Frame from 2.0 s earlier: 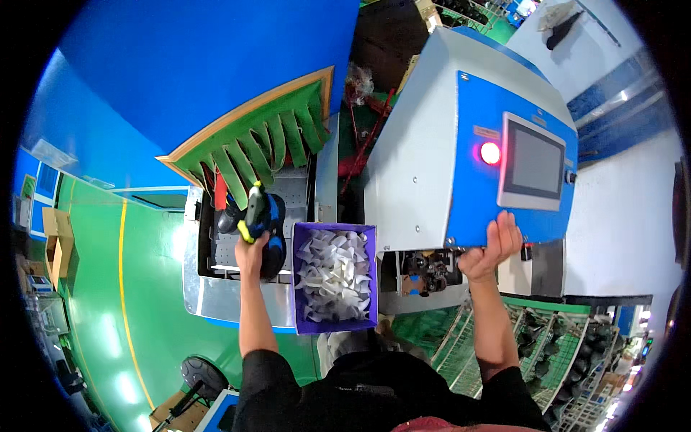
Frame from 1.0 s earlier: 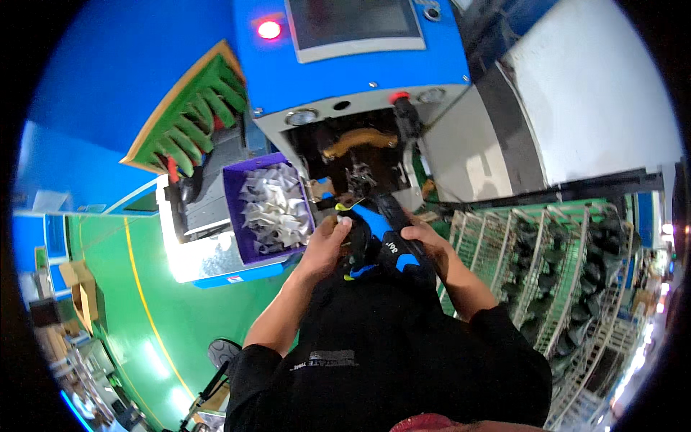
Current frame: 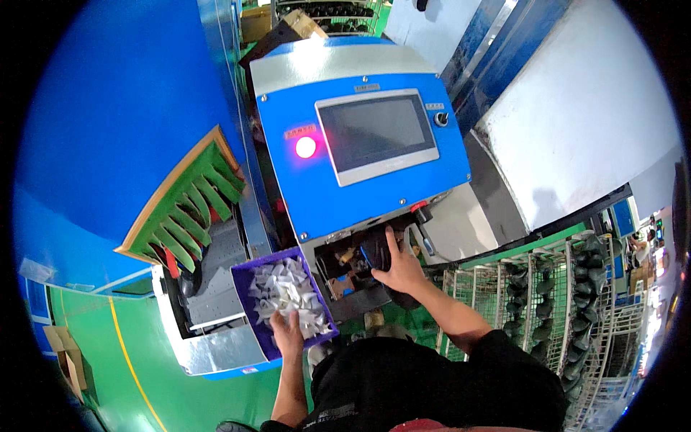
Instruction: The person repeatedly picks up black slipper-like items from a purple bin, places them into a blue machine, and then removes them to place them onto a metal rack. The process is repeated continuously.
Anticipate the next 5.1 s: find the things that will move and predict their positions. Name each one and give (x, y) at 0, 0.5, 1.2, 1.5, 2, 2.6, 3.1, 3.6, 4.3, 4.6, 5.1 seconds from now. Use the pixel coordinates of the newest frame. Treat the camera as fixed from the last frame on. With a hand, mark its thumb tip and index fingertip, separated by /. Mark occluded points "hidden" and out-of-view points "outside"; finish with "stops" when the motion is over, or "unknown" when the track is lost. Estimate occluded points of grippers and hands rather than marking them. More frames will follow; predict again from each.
black and blue shoe: (383, 257) (391, 272) (400, 325) (400, 353) (404, 332) (413, 325) (220, 351) (218, 349) stops
black and blue shoe: (191, 281) (191, 281) (191, 281) (191, 281) (191, 281) (191, 281) (191, 281) (186, 268) (265, 311) (353, 316) (428, 318)
green shoe last: hidden hidden (380, 271) (387, 286) (457, 314) hidden hidden hidden hidden hidden hidden
green shoe last: hidden hidden hidden hidden hidden hidden hidden hidden (248, 305) (319, 317) (393, 317)
small white paper piece: hidden hidden hidden hidden hidden hidden hidden hidden (231, 289) (299, 311) (385, 312)
left hand: (291, 314)/(280, 312) (332, 308)/(332, 309) (369, 308)/(391, 324) (383, 335)/(387, 338) (362, 311)/(374, 317) (380, 337)/(369, 325) (237, 368)/(232, 372) (199, 278)/(181, 266) (281, 340)/(265, 316) (368, 363)/(345, 327) (395, 353)/(394, 362)
right hand: (377, 272)/(391, 228) (379, 292)/(405, 255) (390, 346)/(408, 311) (401, 316)/(408, 298) (467, 329)/(454, 325) (494, 317)/(492, 321) (397, 259)/(395, 242) (347, 241)/(348, 204) (307, 332)/(310, 271) (368, 317)/(344, 288) (431, 312)/(413, 289)

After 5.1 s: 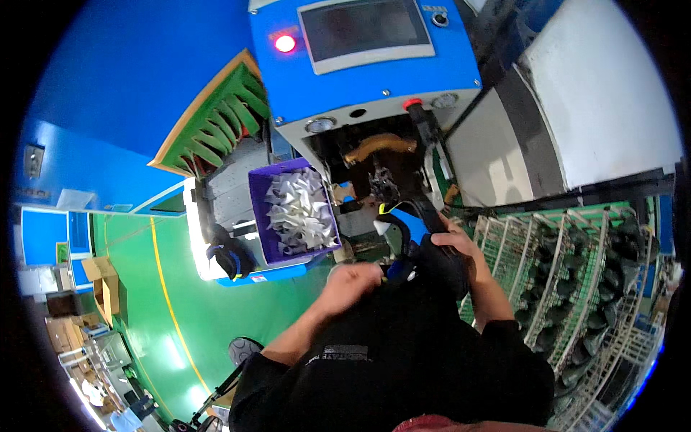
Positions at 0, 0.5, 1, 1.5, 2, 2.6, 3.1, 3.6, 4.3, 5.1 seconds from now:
black and blue shoe: (228, 253) (228, 253) (228, 253) (228, 253) (228, 253) (228, 253) (228, 253) (228, 253) (247, 358) hidden
black and blue shoe: (423, 243) (403, 236) (388, 188) (390, 182) (383, 264) (404, 261) (449, 279) (236, 239) (256, 344) hidden
green shoe last: (393, 238) (379, 232) (384, 221) (389, 209) (394, 198) (455, 248) hidden hidden hidden hidden
small white paper piece: (381, 227) (366, 226) (329, 223) hidden hidden hidden hidden hidden hidden hidden
left hand: (379, 273)/(379, 285) (370, 225)/(368, 222) (331, 227)/(328, 233) (318, 224)/(316, 225) (379, 233)/(398, 257) (369, 229)/(379, 245) (413, 266)/(405, 264) (248, 276)/(243, 269) (279, 357)/(272, 362) (260, 203)/(250, 203)
right hand: (431, 238)/(421, 212) (411, 238)/(417, 200) (385, 193)/(393, 154) (390, 183)/(397, 148) (394, 293)/(392, 259) (468, 264)/(454, 251) (514, 321)/(516, 312) (477, 270)/(471, 272) (391, 240)/(390, 225) (339, 117)/(344, 87)

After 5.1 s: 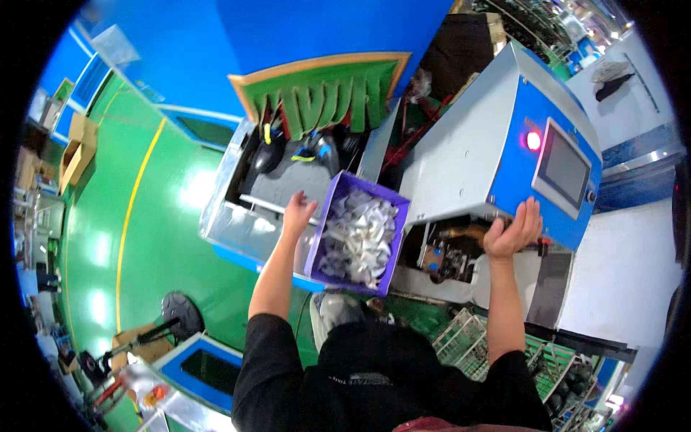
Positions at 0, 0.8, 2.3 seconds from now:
black and blue shoe: (324, 151) (329, 204) (471, 277)
left hand: (316, 203)/(302, 194) (322, 248)/(309, 224) (401, 302)/(394, 300)
right hand: (503, 218)/(524, 202) (463, 249)/(496, 233) (457, 274)/(487, 243)

